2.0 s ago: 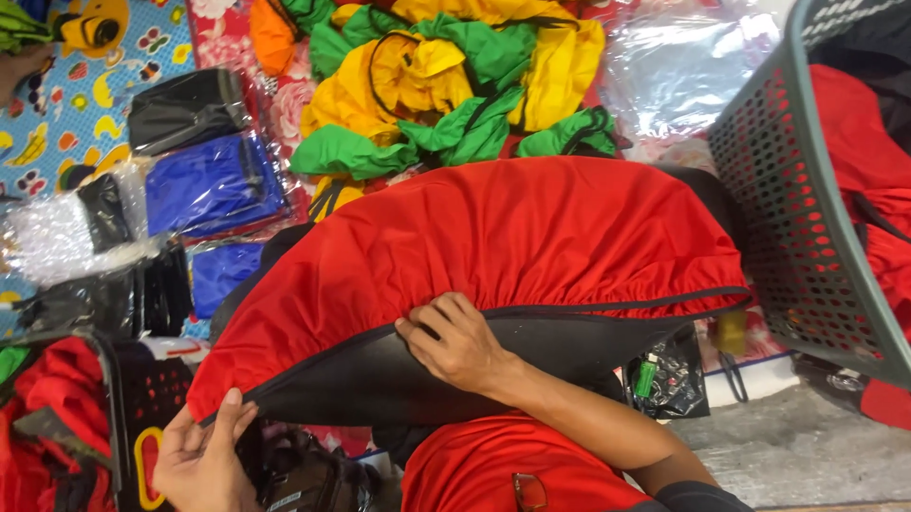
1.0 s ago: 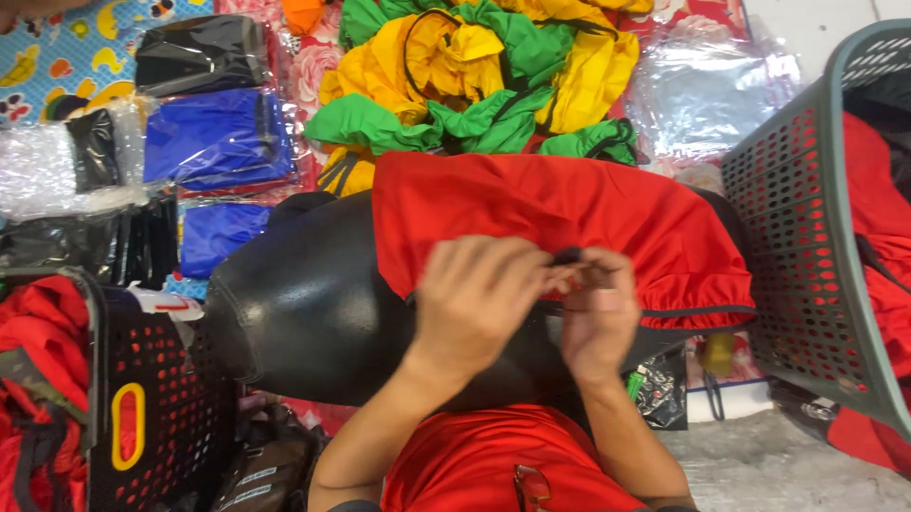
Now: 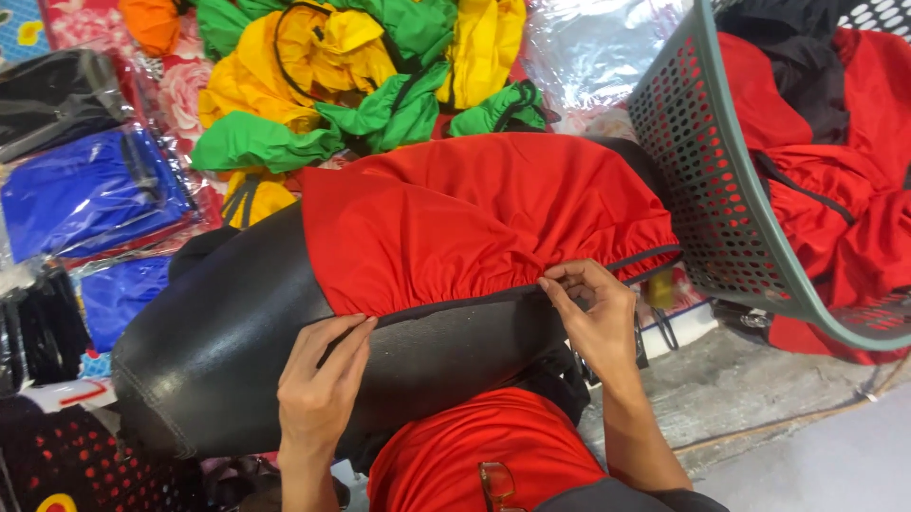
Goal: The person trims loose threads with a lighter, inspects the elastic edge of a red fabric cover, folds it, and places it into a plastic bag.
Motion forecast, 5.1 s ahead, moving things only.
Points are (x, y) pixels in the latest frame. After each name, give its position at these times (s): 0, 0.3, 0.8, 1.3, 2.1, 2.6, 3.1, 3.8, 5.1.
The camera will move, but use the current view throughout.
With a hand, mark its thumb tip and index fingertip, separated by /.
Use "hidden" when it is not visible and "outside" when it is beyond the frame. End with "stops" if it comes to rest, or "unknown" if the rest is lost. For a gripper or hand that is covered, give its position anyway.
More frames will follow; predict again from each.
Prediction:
red fabric cover with black elastic edge: (481, 220) (492, 221) (503, 225) (513, 217) (512, 221) (501, 228) (505, 227) (509, 226) (497, 230)
left hand: (368, 339)/(370, 319) (370, 337)/(384, 319) (442, 349)/(451, 342) (541, 291)/(558, 281) (550, 305)/(551, 302) (553, 305)/(554, 300) (547, 306)/(550, 300) (544, 305)/(552, 299) (532, 305)/(538, 298)
right hand: (546, 284)/(548, 277) (551, 291)/(550, 281) (699, 295)/(718, 254) (652, 264)/(649, 251) (616, 308)/(611, 299) (666, 272)/(677, 261) (664, 285)/(685, 270) (663, 285)/(684, 254) (682, 275)/(689, 256)

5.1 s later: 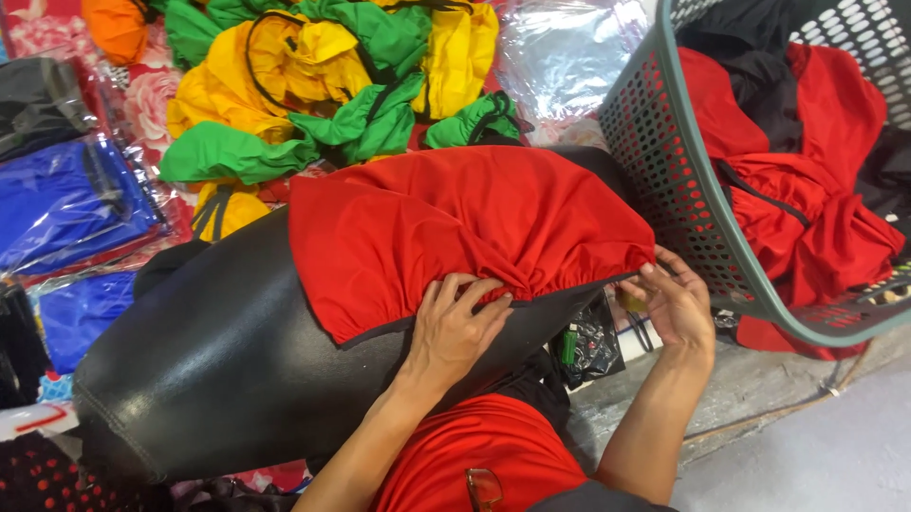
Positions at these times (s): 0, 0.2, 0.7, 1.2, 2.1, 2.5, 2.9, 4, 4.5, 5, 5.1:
red fabric cover with black elastic edge: (467, 230) (462, 229) (479, 232) (420, 241) (413, 239) (400, 245) (405, 241) (404, 239) (405, 238) (403, 230) (409, 228)
left hand: (505, 304)/(510, 296) (504, 306)/(512, 296) (535, 347)/(516, 294) (505, 369)/(513, 338) (385, 345)/(353, 310) (352, 345)/(336, 319) (352, 345)/(344, 333) (355, 353)/(349, 333) (355, 357)/(351, 337) (364, 355)/(352, 336) (356, 352)/(354, 329)
right hand: (649, 269)/(655, 250) (638, 268)/(648, 253) (680, 265)/(710, 258) (404, 334)/(389, 319) (392, 340)/(387, 339) (458, 308)/(462, 292) (489, 340)/(495, 311) (493, 327)/(487, 301) (497, 320)/(490, 304) (500, 304)/(499, 299) (502, 304)/(499, 299)

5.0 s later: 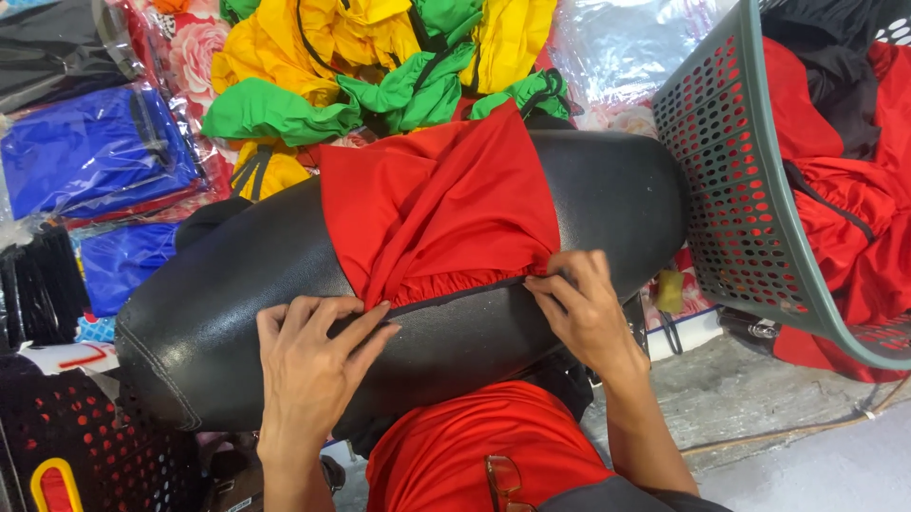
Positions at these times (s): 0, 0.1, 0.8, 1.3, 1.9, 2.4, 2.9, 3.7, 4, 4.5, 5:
red fabric cover with black elastic edge: (441, 206) (447, 204) (410, 261) (423, 257) (420, 244) (422, 259) (415, 253) (444, 232) (431, 244) stops
left hand: (393, 328)/(383, 307) (385, 324)/(385, 301) (491, 365)/(484, 344) (557, 391)/(538, 319) (465, 378)/(467, 353) (320, 196)/(332, 186) (297, 191)/(305, 185) (469, 293)/(477, 284) (431, 359)/(433, 298) (382, 384)/(395, 350) (399, 376)/(407, 366)
right hand: (531, 290)/(531, 285) (534, 290)/(532, 284) (532, 230)/(526, 210) (489, 228)/(518, 166) (465, 238)/(488, 177) (459, 239)/(481, 179) (464, 232)/(481, 175) (555, 251)/(525, 252) (544, 288)/(521, 266) (531, 316)/(527, 277) (536, 300)/(542, 289)

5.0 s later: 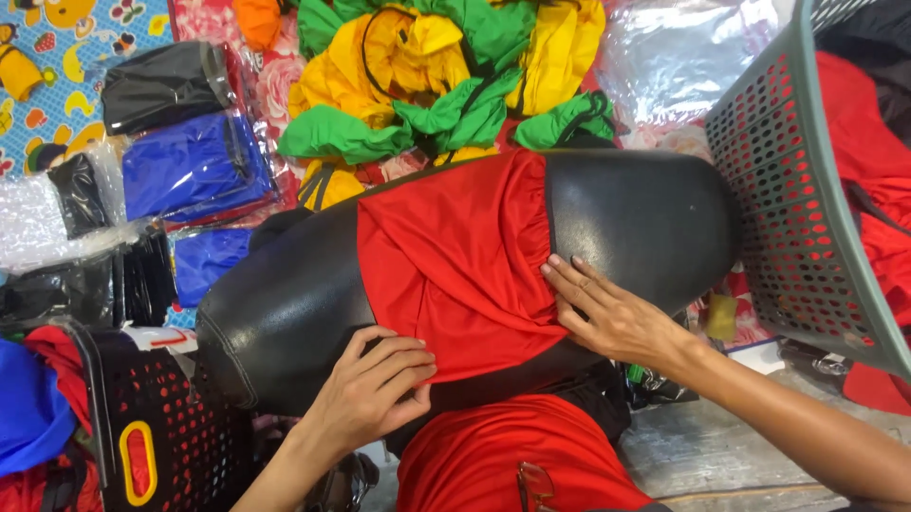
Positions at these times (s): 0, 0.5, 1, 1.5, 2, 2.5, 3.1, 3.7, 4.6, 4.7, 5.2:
red fabric cover with black elastic edge: (460, 263) (475, 325) (470, 304) (473, 292) (475, 291) (477, 293) (472, 291) (470, 289) (466, 286) (464, 287) (457, 285)
left hand: (424, 379)/(431, 370) (429, 422)/(430, 408) (388, 280)/(389, 296) (386, 245)/(396, 270) (382, 248)/(391, 270) (384, 249)/(393, 272) (382, 249)/(393, 274) (377, 247)/(388, 272) (373, 246)/(358, 259) (369, 245)/(357, 259) (363, 249)/(355, 264)
right hand: (567, 319)/(573, 308) (606, 377)/(572, 336) (567, 269)/(559, 269) (557, 221)/(551, 239) (563, 255)/(545, 220) (585, 247)/(549, 222) (560, 240)/(539, 230) (558, 231)/(545, 221) (554, 219)/(543, 208) (562, 219)/(542, 211) (533, 224)/(544, 193)

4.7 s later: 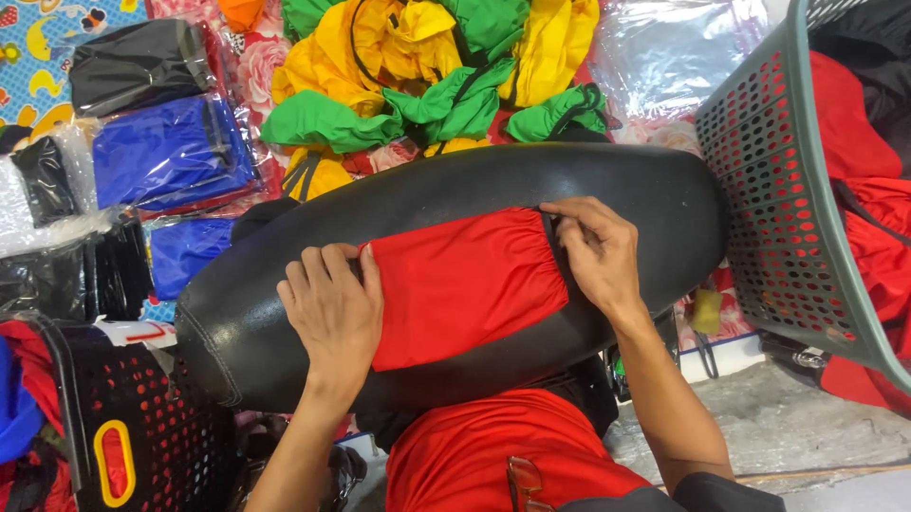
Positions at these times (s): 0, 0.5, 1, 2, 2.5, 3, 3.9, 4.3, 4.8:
left hand: (364, 243)/(351, 257) (357, 246)/(349, 262) (359, 247)/(352, 258) (527, 303)/(538, 264) (514, 301)/(521, 258) (513, 286)/(483, 223) (417, 295)/(375, 240) (572, 304)/(568, 231) (519, 299)/(489, 225)
right hand: (563, 219)/(543, 210) (535, 223)/(547, 192) (526, 229)/(519, 209) (513, 272)/(512, 239) (526, 283)/(517, 224) (533, 272)/(512, 223) (541, 266)/(533, 212) stops

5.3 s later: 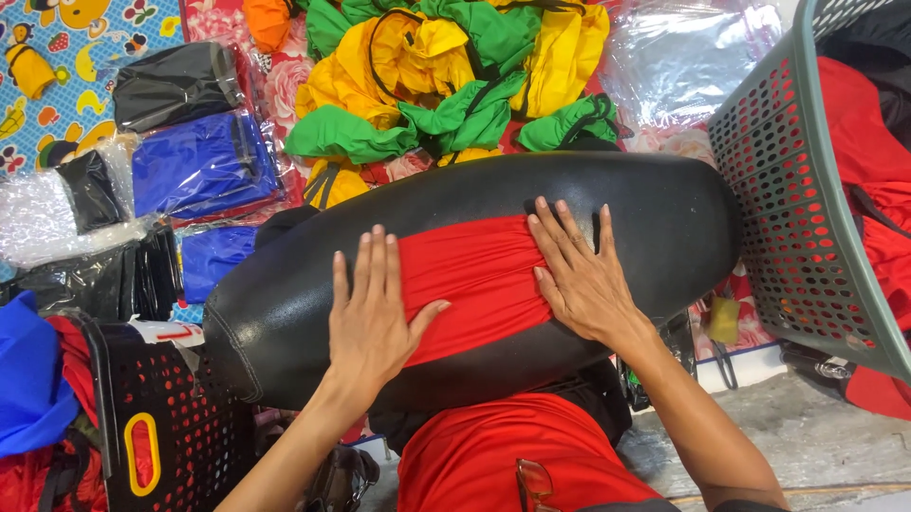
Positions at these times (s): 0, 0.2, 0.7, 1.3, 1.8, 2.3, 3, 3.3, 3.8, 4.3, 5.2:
red fabric cover with black elastic edge: (467, 287) (458, 286) (446, 295) (446, 295) (446, 295) (446, 295) (446, 295) (446, 295) (446, 295) (449, 278) (519, 269)
clear plastic bag: hidden hidden hidden (687, 72) (675, 79) (631, 66) (376, 105) (360, 87) (366, 236) (318, 292) (309, 293)
left hand: (447, 302)/(393, 239) (425, 307)/(363, 247) (344, 184)/(309, 149) (379, 191)/(375, 184) (389, 196)/(388, 186) (395, 171)/(395, 157) (345, 102)/(393, 71) (243, 104)/(343, 54) (269, 226)/(301, 209) (238, 284)/(233, 267) (218, 299)/(205, 270)
right hand: (538, 267)/(528, 217) (539, 266)/(531, 216) (592, 217)/(580, 172) (667, 120)/(693, 93) (654, 131)/(663, 126) (668, 37)/(691, 11) (403, 174)/(391, 122) (540, 116)/(540, 62) (475, 236)/(468, 216) (528, 241)/(553, 207) (586, 263)/(584, 236)

